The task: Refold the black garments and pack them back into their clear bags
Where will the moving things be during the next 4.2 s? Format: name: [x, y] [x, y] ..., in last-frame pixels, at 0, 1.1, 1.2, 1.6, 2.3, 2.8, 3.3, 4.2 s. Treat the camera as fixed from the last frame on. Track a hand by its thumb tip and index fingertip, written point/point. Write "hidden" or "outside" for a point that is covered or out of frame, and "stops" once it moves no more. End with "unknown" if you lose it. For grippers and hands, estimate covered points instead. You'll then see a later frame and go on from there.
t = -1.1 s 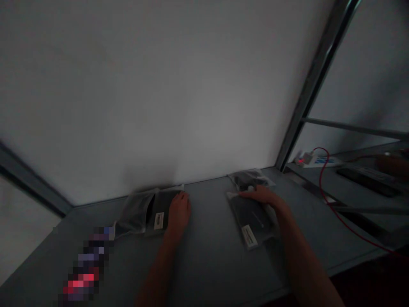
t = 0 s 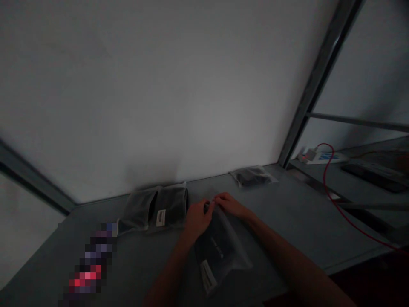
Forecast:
clear zip bag with white label: [219, 246] [212, 224] [208, 219] [219, 225] [222, 230] [220, 234] [221, 237] [219, 243]
black balaclava: [216, 243] [209, 224] [206, 220] [217, 226] [218, 230] [217, 234] [217, 237] [216, 241]
left hand: [213, 203]/[213, 205] [186, 191]/[189, 198] [183, 190]/[187, 198] [191, 191]/[194, 200] [200, 192]/[197, 203] [199, 193]/[197, 204] [202, 194]/[199, 205] [205, 199]/[202, 209]
right hand: [212, 199]/[218, 207] [228, 214]/[235, 220] [232, 215]/[237, 222] [227, 206]/[220, 207] [216, 212]/[217, 214] [215, 212]/[221, 220] [215, 216]/[219, 221] [213, 231]/[211, 229]

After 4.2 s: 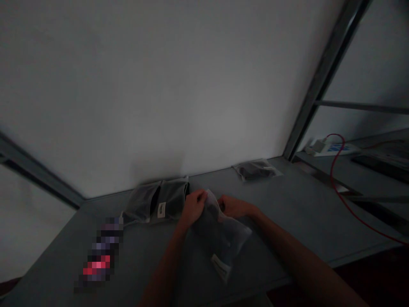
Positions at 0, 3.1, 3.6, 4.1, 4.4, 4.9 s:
clear zip bag with white label: [220, 236] [179, 191] [160, 200] stops
black balaclava: [217, 235] [230, 182] [222, 197] [218, 197] stops
left hand: [206, 193]/[204, 203] [166, 182]/[168, 186] [147, 187]/[139, 181] [218, 196]/[213, 197] [214, 191]/[210, 195] [216, 201]/[203, 188]
right hand: [215, 224]/[213, 222] [229, 175]/[227, 175] [218, 195]/[218, 190] [217, 186]/[213, 193] [215, 193]/[213, 188] [216, 190]/[216, 188]

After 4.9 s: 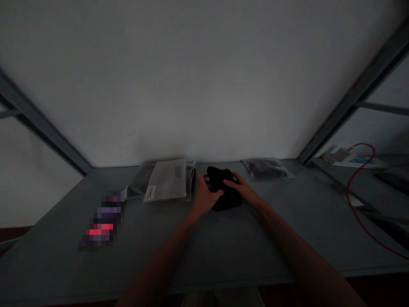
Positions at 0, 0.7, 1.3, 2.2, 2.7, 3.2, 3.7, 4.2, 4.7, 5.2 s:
black balaclava: [224, 188] [226, 194] [228, 194] [230, 193] [235, 215] [241, 226] [245, 228] [244, 233] stops
left hand: [222, 191]/[210, 176] [212, 185]/[200, 174] [216, 187]/[214, 178] [218, 194]/[216, 184] [233, 203]/[218, 202] [221, 193]/[224, 184] [222, 198]/[224, 189] [223, 196]/[223, 185] stops
right hand: [224, 180]/[224, 178] [236, 182]/[234, 181] [237, 180]/[237, 172] [245, 178]/[242, 173] [244, 173]/[250, 164] [235, 177]/[233, 174] [228, 184]/[227, 180] [223, 188]/[219, 178] [222, 188]/[222, 171] [225, 186]/[221, 174]

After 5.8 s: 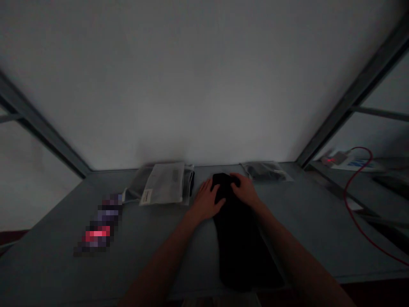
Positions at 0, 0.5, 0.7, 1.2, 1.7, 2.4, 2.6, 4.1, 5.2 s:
black balaclava: [242, 235] [240, 231] [239, 231] [238, 230] [239, 231] [235, 227] [236, 228] [235, 228] [233, 235]
left hand: [224, 200]/[221, 185] [215, 195]/[217, 186] [211, 193]/[216, 185] [203, 193]/[211, 182] [204, 195]/[212, 183] [203, 191]/[210, 184] [208, 190]/[213, 184] [208, 259]/[217, 236] [222, 189]/[216, 180]
right hand: [233, 183]/[228, 174] [236, 176]/[239, 175] [236, 176]/[239, 178] [238, 174]/[240, 177] [237, 177]/[236, 177] [238, 176]/[239, 174] [235, 176]/[236, 172] [277, 255]/[264, 236] [233, 214]/[237, 196]

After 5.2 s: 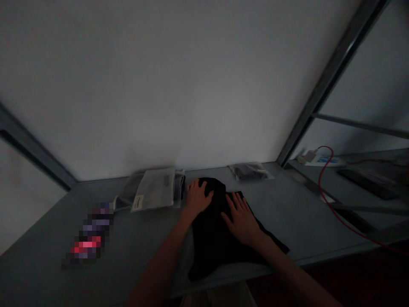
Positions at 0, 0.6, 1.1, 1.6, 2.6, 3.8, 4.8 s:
black balaclava: [223, 233] [241, 225] [234, 224] [232, 215] [236, 219] [231, 225] [226, 217]
left hand: [211, 190]/[206, 182] [203, 188]/[205, 193] [198, 195]/[201, 199] [195, 197]/[195, 195] [208, 250]/[218, 244] [186, 254]/[203, 248] [196, 229]/[197, 229]
right hand: [222, 213]/[226, 195] [240, 216]/[229, 190] [221, 227]/[222, 199] [225, 225]/[218, 194] [254, 269]/[227, 250] [284, 259]/[271, 251] [251, 210]/[263, 204]

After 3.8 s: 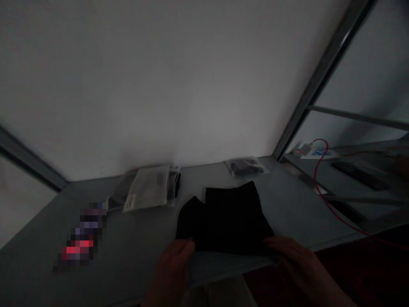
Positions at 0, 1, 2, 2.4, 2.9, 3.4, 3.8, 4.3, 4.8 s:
black balaclava: [226, 222] [221, 214] [224, 215] [221, 217] [225, 220] [220, 219] [221, 221] stops
left hand: [180, 253]/[197, 245] [190, 226]/[191, 227] [189, 208]/[193, 194] [185, 213]/[194, 208] [189, 219]/[198, 218] [193, 220]/[195, 215] [207, 210]/[215, 199] [214, 213]/[218, 214] [206, 219]/[214, 218]
right hand: [277, 253]/[264, 245] [245, 206]/[257, 199] [244, 198]/[227, 182] [240, 195]/[234, 194] [253, 206]/[243, 205] [244, 203]/[233, 198] [243, 205]/[234, 202] [253, 210]/[241, 205] [256, 218]/[247, 216]

